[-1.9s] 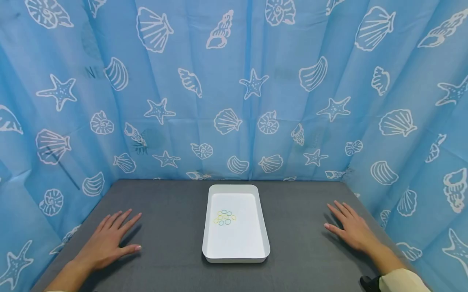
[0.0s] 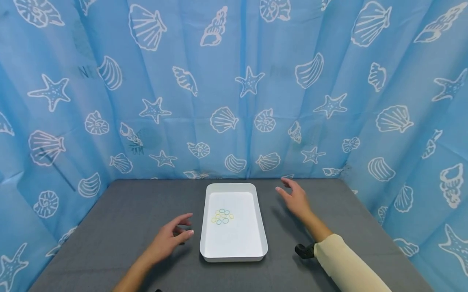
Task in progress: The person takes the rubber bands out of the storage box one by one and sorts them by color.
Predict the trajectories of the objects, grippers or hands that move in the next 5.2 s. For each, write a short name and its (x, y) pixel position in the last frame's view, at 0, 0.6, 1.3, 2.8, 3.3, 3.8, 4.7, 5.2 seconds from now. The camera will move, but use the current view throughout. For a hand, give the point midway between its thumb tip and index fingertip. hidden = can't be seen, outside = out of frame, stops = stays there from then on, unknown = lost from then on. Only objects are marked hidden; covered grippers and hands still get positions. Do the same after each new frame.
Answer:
green rubber band: (227, 213) (227, 213) (227, 213) (227, 213) (227, 213) (228, 213) (244, 197) (262, 202)
left hand: (198, 223) (208, 226) (209, 230) stops
right hand: (284, 184) (259, 181) (236, 191) (231, 212) (232, 213) (233, 212) (249, 197) (267, 202)

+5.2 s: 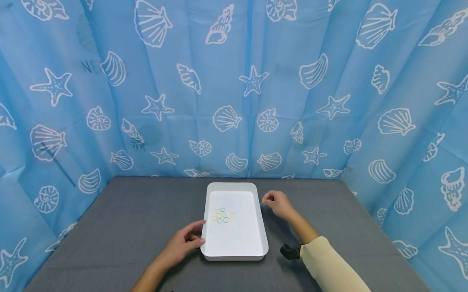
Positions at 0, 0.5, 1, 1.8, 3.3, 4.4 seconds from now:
right hand: (269, 202) (274, 203) (274, 203) (277, 199) (262, 188) (233, 201)

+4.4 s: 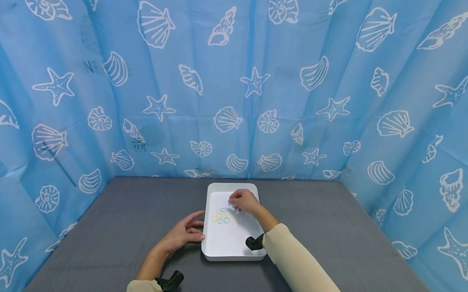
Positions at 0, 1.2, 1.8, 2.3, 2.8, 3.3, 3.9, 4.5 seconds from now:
green rubber band: (223, 210) (223, 210) (224, 210) (225, 210) (230, 205) (238, 202) (250, 205) (263, 209)
right hand: (234, 201) (228, 210) (229, 211) (231, 210) (235, 204) (243, 201) (254, 204) (268, 209)

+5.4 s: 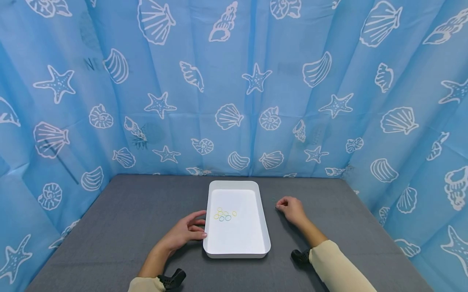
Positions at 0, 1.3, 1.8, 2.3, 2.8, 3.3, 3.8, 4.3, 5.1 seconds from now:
right hand: (282, 206) (282, 199) (271, 187) (257, 187) (243, 195) (236, 208) (239, 214) (239, 215) (239, 210)

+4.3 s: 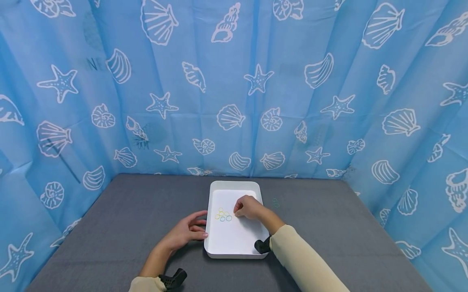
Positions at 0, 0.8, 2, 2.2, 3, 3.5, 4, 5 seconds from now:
yellow rubber band: (235, 214) (236, 212) (266, 205) (270, 206) (279, 205) (280, 202) (281, 201) hidden
right hand: (240, 215) (240, 210) (270, 202) (275, 205) (285, 205) (287, 201) (287, 200) (279, 191)

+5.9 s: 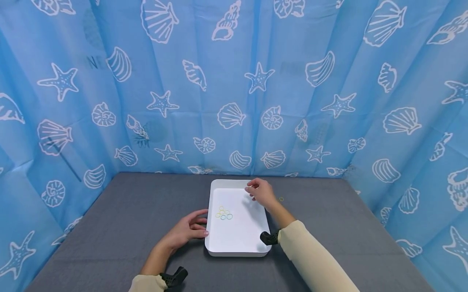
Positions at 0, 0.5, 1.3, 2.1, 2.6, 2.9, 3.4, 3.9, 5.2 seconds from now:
green rubber band: (230, 217) (230, 217) (230, 217) (231, 217) (236, 210) (242, 204) (259, 198) (273, 205) (280, 210)
right hand: (251, 188) (237, 202) (236, 215) (236, 216) (242, 209) (247, 203) (264, 196) (278, 204) (286, 209)

